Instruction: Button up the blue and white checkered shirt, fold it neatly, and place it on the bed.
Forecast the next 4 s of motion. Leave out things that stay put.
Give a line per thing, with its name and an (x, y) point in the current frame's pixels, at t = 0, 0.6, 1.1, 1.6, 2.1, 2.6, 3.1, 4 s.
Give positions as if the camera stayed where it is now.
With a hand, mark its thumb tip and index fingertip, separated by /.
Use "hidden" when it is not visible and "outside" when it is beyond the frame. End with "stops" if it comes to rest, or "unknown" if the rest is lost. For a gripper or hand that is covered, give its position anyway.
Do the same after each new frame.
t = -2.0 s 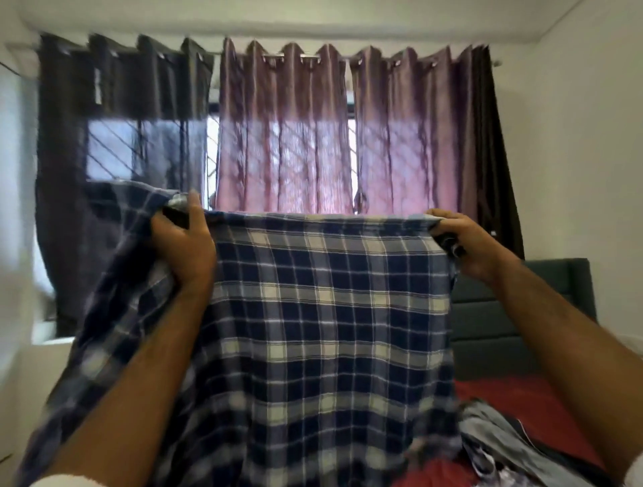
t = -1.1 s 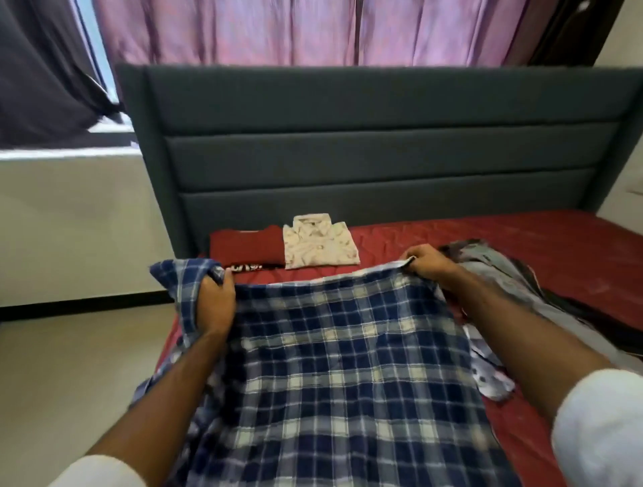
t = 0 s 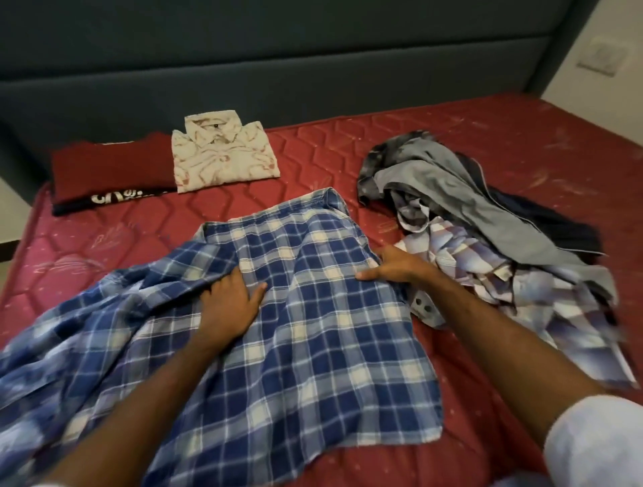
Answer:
blue and white checkered shirt: (266, 336) (239, 342) (235, 348) (221, 378) (237, 403) (228, 400) (212, 416) (197, 462)
left hand: (259, 282)/(234, 276) (303, 309)/(287, 296) (313, 409)/(298, 358) outside/(247, 458) outside outside outside outside
right hand: (353, 272)/(366, 270) (404, 301)/(403, 304) (441, 367)/(457, 332) (433, 409)/(412, 406) outside outside outside outside

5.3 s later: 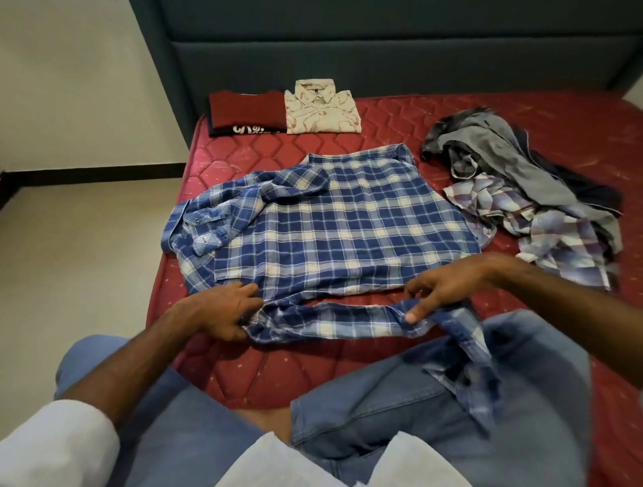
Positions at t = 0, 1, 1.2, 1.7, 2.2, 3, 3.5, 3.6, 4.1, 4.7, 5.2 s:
blue and white checkered shirt: (327, 233) (315, 245) (310, 242) (299, 241) (307, 244) (294, 237) (290, 233) (292, 235) (292, 232) (294, 228) (304, 231)
left hand: (256, 335)/(262, 311) (253, 251)/(260, 240) (251, 249)/(257, 236) (256, 258)/(265, 244) (239, 231)/(240, 219) (242, 227)/(241, 213) (247, 221)/(236, 195) (247, 222)/(236, 197) (250, 226)/(245, 210) (268, 198)/(268, 188) (283, 191)/(280, 153)
right hand: (406, 323)/(406, 317) (294, 203)/(287, 205) (263, 193)/(251, 175) (258, 165)/(256, 164) (323, 157)/(331, 139) (253, 185)/(256, 180) (240, 178)/(243, 173) (254, 186)/(243, 177) (229, 161)/(225, 163) (291, 153)/(285, 147) (330, 159)/(333, 145)

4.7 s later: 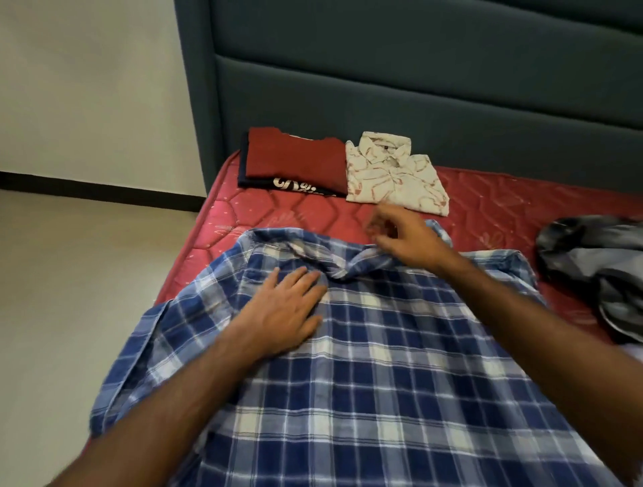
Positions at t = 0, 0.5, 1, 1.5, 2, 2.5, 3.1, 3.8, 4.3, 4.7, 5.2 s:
blue and white checkered shirt: (352, 377) (357, 363) (387, 352) (397, 354) (395, 354) (414, 434) (404, 431) (407, 401) (415, 400) (444, 406) (463, 418)
left hand: (318, 318)/(315, 291) (339, 299)/(339, 231) (335, 258)/(355, 235) (335, 246)/(339, 224) (328, 228)/(322, 219) (310, 274)/(309, 270) (392, 352)/(363, 337) (455, 324)/(429, 305) (535, 378)/(530, 339) (570, 386)/(553, 345) (527, 331)/(533, 337)
right hand: (364, 244)/(357, 233) (408, 251)/(411, 229) (522, 254)/(526, 250) (496, 273)/(480, 248) (522, 252)/(515, 250) (596, 332)/(573, 308) (603, 346)/(589, 342) (562, 288)/(558, 289) (570, 322)/(576, 333) (576, 333)/(562, 324) (605, 386)/(575, 365)

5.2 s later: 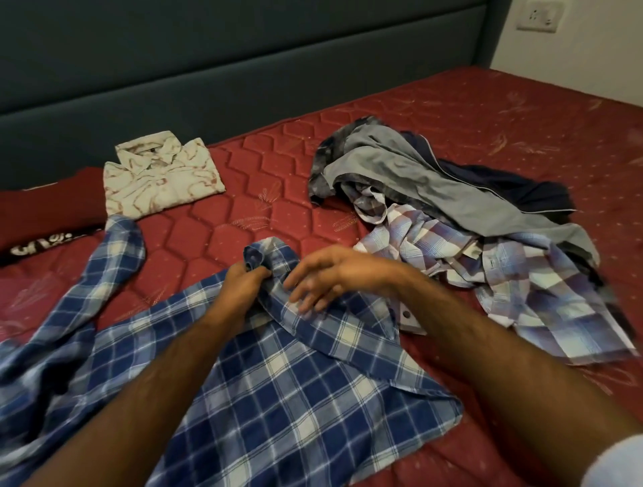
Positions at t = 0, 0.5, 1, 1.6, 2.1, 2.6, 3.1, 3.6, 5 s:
blue and white checkered shirt: (206, 387) (206, 391) (214, 384) (213, 378) (151, 445) (142, 476) outside outside (128, 476)
left hand: (270, 271)/(279, 271) (272, 256)/(278, 254) (289, 236)/(291, 223) (302, 316)/(302, 282) outside/(261, 459) outside outside outside outside
right hand: (305, 290)/(286, 284) (334, 272)/(335, 269) (357, 254)/(346, 237) (359, 252)/(364, 256) (344, 466)/(324, 379) (367, 467)/(338, 437) outside outside (401, 381)/(380, 379)

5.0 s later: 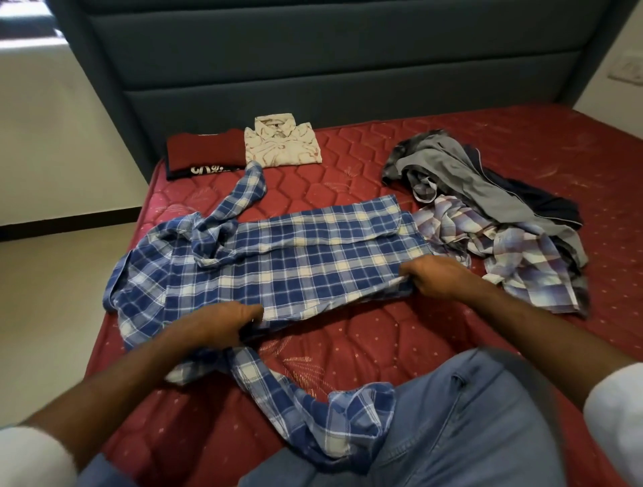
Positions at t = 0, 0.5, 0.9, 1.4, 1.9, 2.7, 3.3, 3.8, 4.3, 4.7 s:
blue and white checkered shirt: (271, 273) (268, 255) (269, 259) (271, 256) (254, 258) (263, 257) (269, 260) (273, 258) (264, 257) (257, 258)
left hand: (247, 341)/(254, 329) (242, 256)/(254, 251) (257, 258)/(258, 251) (173, 287)/(167, 281) (156, 292)/(151, 285) (194, 299)/(192, 285) (210, 291)/(218, 272) (216, 289)/(216, 281) (204, 292)/(204, 290) (194, 300)/(198, 285)
right hand: (417, 282)/(404, 280) (394, 237)/(393, 237) (399, 239)/(409, 231) (286, 332)/(285, 305) (318, 235)/(319, 228) (365, 230)/(376, 223) (385, 242)/(389, 232) (354, 238)/(346, 231) (237, 245)/(240, 245) (238, 293)/(226, 270)

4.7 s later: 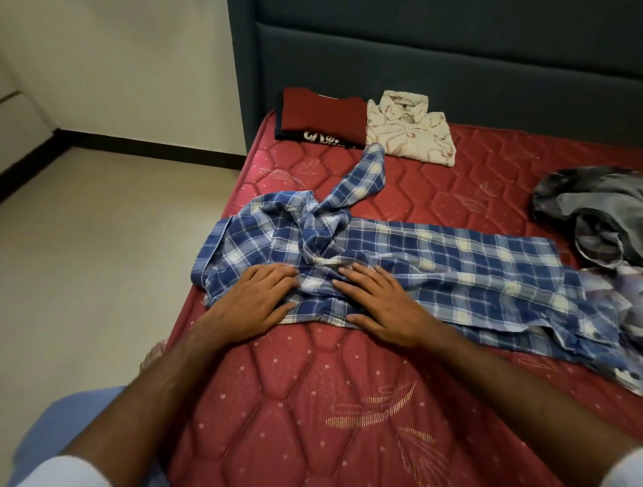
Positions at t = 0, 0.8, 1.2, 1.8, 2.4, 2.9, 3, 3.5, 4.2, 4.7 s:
blue and white checkered shirt: (382, 276) (390, 279) (385, 278) (372, 278) (368, 278) (374, 278) (374, 279) (381, 275) (387, 275) (392, 276)
left hand: (294, 303)/(299, 283) (290, 303)/(287, 300) (277, 285)/(284, 275) (282, 236)/(298, 196) (294, 230)/(302, 208) (298, 231)/(298, 209) (299, 231)/(299, 210) (344, 221)/(337, 205) (357, 246)/(370, 240) (376, 262)/(390, 253)
right hand: (348, 312)/(338, 278) (366, 301)/(365, 296) (327, 289)/(323, 252) (347, 218)/(316, 193) (413, 220)/(421, 215) (476, 214)/(471, 211) (506, 209)/(507, 198) (508, 269)/(510, 245) (551, 273)/(535, 256) (577, 290)/(565, 268)

